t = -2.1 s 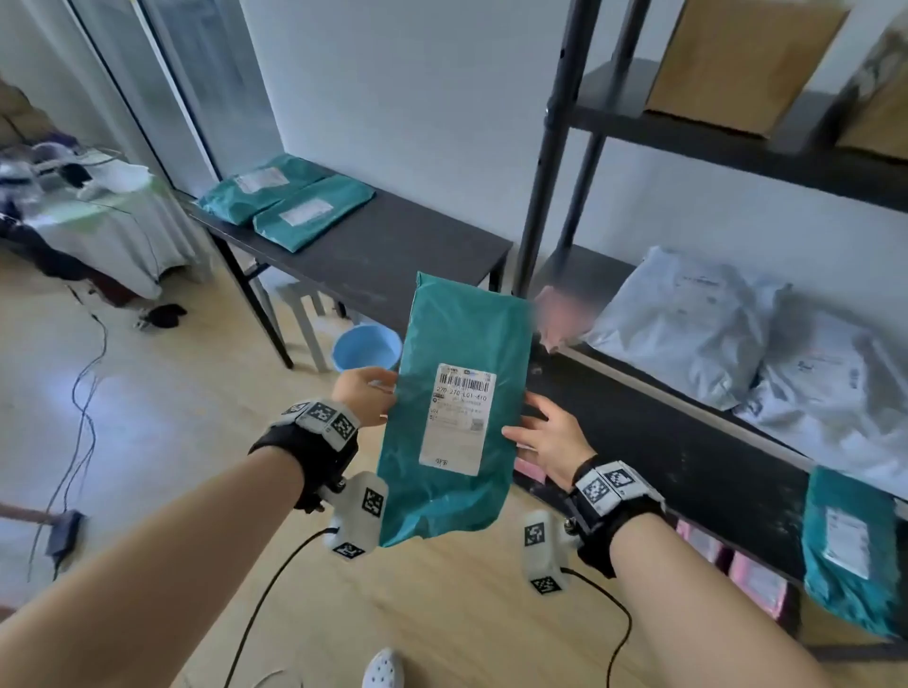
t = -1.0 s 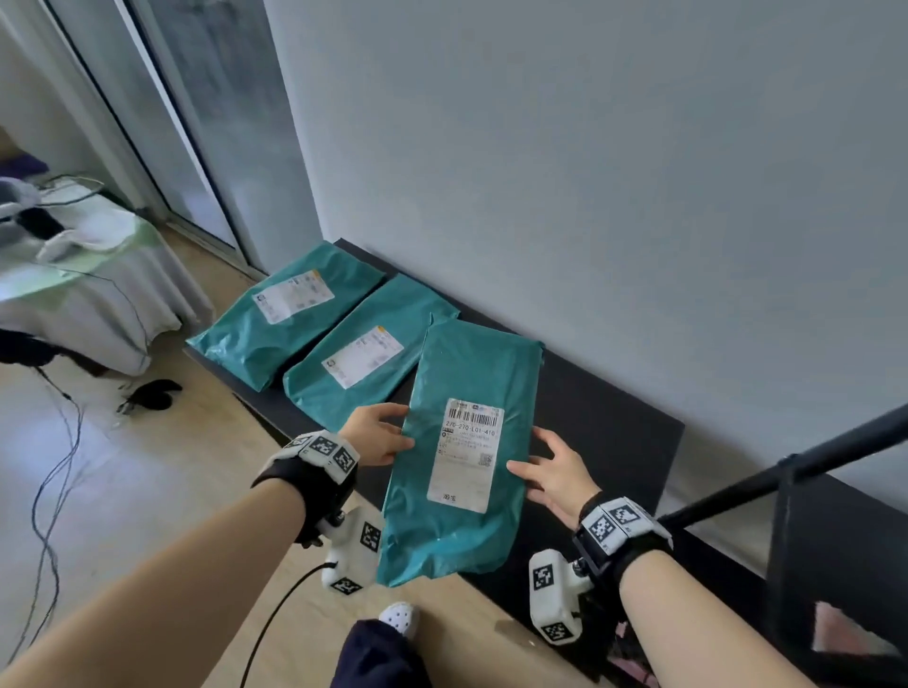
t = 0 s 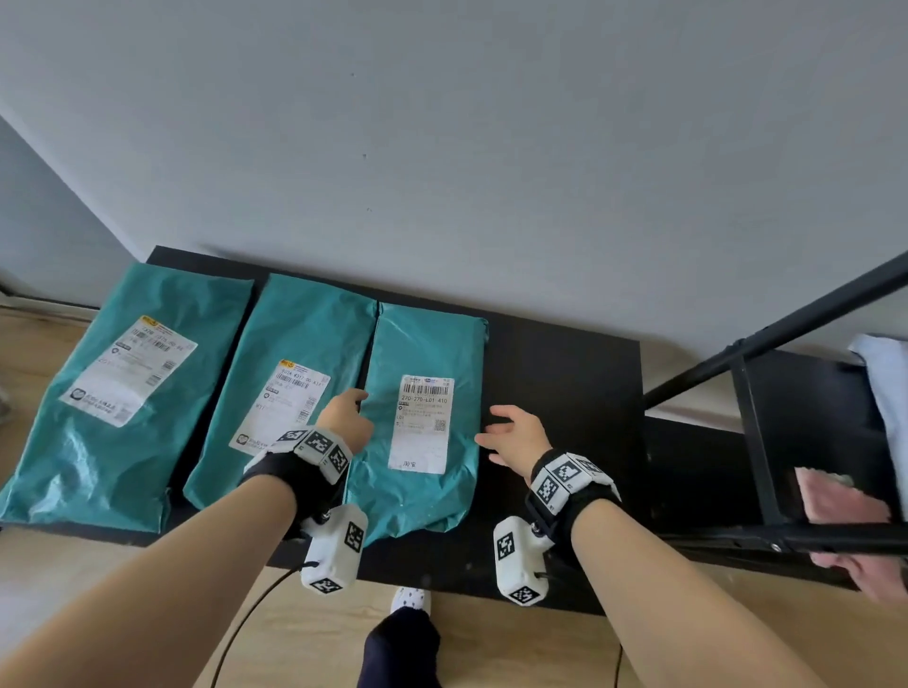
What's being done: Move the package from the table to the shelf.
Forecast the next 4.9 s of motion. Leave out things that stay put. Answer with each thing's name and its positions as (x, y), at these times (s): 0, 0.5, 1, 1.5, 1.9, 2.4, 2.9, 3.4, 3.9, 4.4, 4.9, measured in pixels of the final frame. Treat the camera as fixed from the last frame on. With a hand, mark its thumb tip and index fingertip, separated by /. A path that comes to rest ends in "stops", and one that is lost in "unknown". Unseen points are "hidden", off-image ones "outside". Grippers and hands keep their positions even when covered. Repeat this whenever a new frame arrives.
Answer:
left hand: (362, 424)/(364, 392) (582, 487)/(565, 484) outside outside outside outside outside outside outside outside outside
right hand: (475, 439)/(489, 411) (638, 533)/(634, 496) outside outside outside outside outside outside outside outside outside

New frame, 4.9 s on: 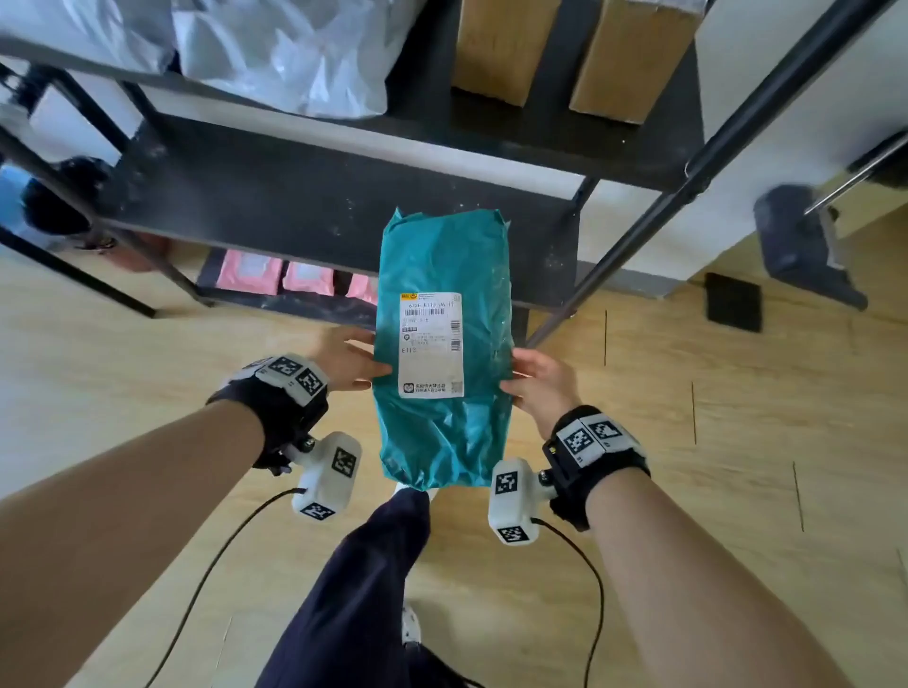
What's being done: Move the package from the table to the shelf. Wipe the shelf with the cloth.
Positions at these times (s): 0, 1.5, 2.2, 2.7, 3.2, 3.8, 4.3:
teal mailer package with yellow-marked label: (443, 349) outside outside outside outside stops
left hand: (385, 372)/(383, 351) outside outside outside outside outside outside
right hand: (501, 391)/(506, 356) outside outside outside outside outside outside

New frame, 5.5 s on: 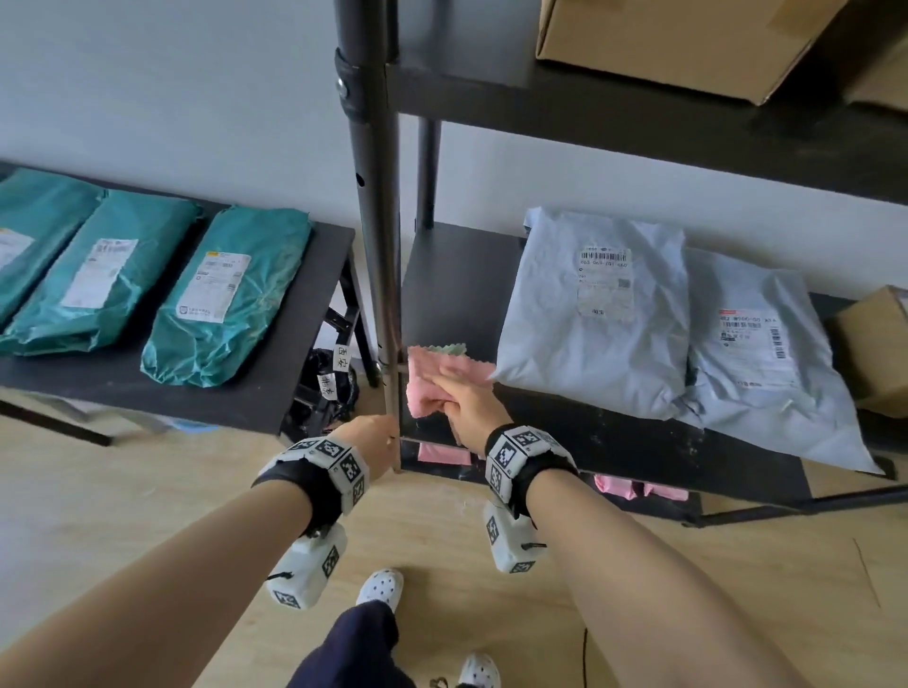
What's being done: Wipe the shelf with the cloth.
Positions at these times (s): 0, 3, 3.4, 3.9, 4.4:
pink cloth: (444, 379) (453, 377) (434, 406) (457, 403) (464, 378)
left hand: (390, 434)/(392, 425) (424, 433)/(417, 438) (410, 446)/(407, 446) stops
right hand: (444, 400)/(416, 364) (444, 401)/(435, 376) (431, 426)/(422, 402) (449, 422)/(446, 396) (457, 394)/(454, 369)

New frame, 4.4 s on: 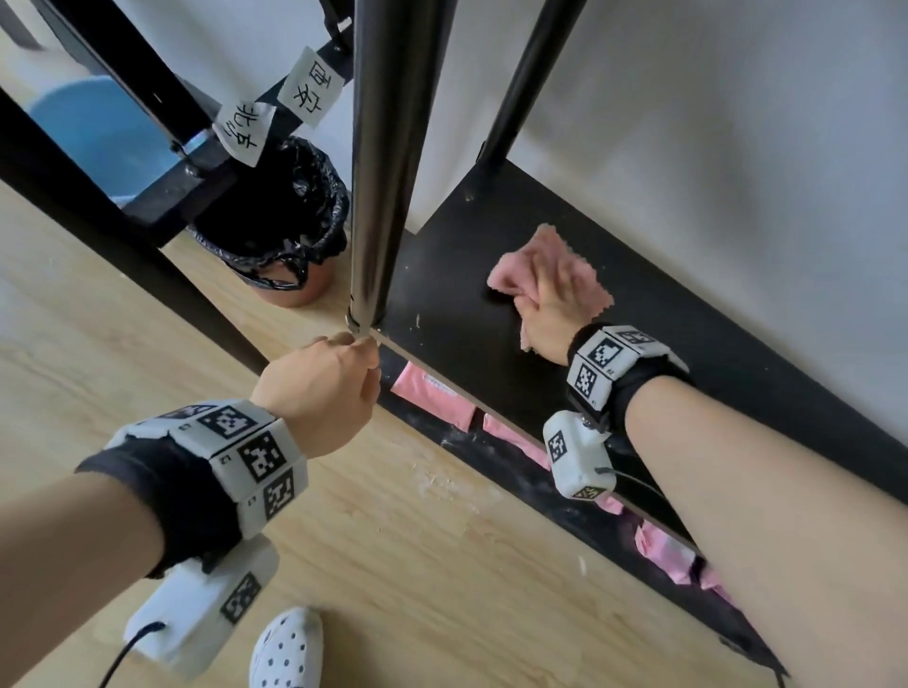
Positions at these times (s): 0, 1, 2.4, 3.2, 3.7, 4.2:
pink cloth: (549, 277) (557, 260) (600, 249) (644, 363) (577, 373) (677, 430)
left hand: (377, 360)/(377, 357) (416, 347)/(415, 353) (437, 362)/(441, 346) (478, 414)/(473, 408) (518, 426)/(511, 401) (614, 404)/(590, 381)
right hand: (523, 300)/(537, 251) (534, 286)/(526, 244) (574, 269)/(579, 240) (622, 394)/(643, 334) (557, 415)/(572, 351) (660, 482)/(657, 408)

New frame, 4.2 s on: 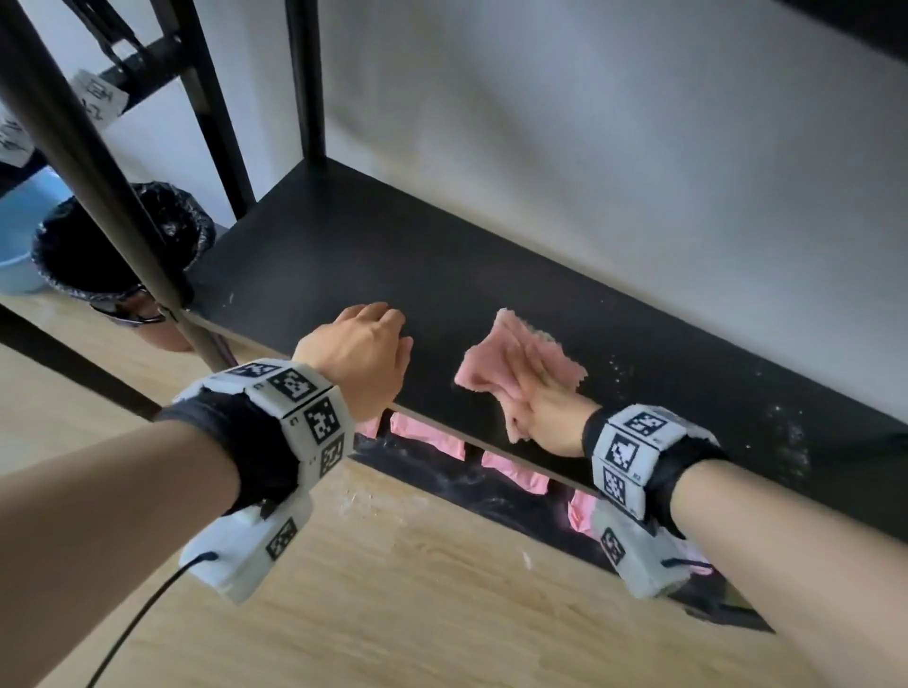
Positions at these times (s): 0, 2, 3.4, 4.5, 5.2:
pink cloth: (518, 365) (556, 273) (546, 377) (722, 476) (462, 391)
left hand: (407, 329)/(399, 321) (465, 305)/(459, 306) (506, 377)/(503, 361) (491, 437)/(504, 410) (335, 450)/(353, 420)
right hand: (513, 419)/(496, 348) (558, 324)/(521, 289) (537, 425)/(506, 387) (697, 499)/(674, 468) (461, 433)/(422, 399)

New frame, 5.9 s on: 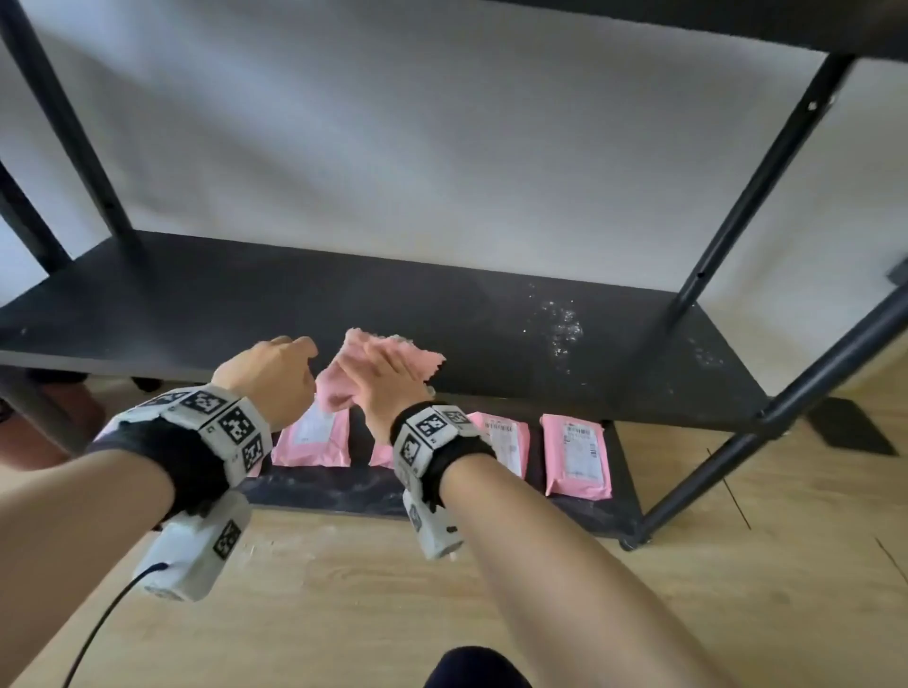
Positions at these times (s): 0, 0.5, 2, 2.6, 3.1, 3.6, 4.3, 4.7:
pink cloth: (377, 367) (534, 384) (590, 345) (572, 304) (497, 279) (435, 287) (581, 331) (650, 370)
left hand: (297, 361)/(311, 351) (372, 350)/(383, 339) (472, 296)/(477, 295) (434, 290)/(437, 293) (412, 289)/(413, 291) (372, 292)/(369, 293) (493, 295)/(492, 298) (591, 352)/(605, 335)
right hand: (379, 402)/(344, 360) (520, 402)/(511, 356) (575, 366)/(568, 349) (571, 330)/(551, 306) (492, 302)/(475, 278) (437, 312)/(427, 281) (576, 357)/(560, 324) (626, 370)/(629, 382)

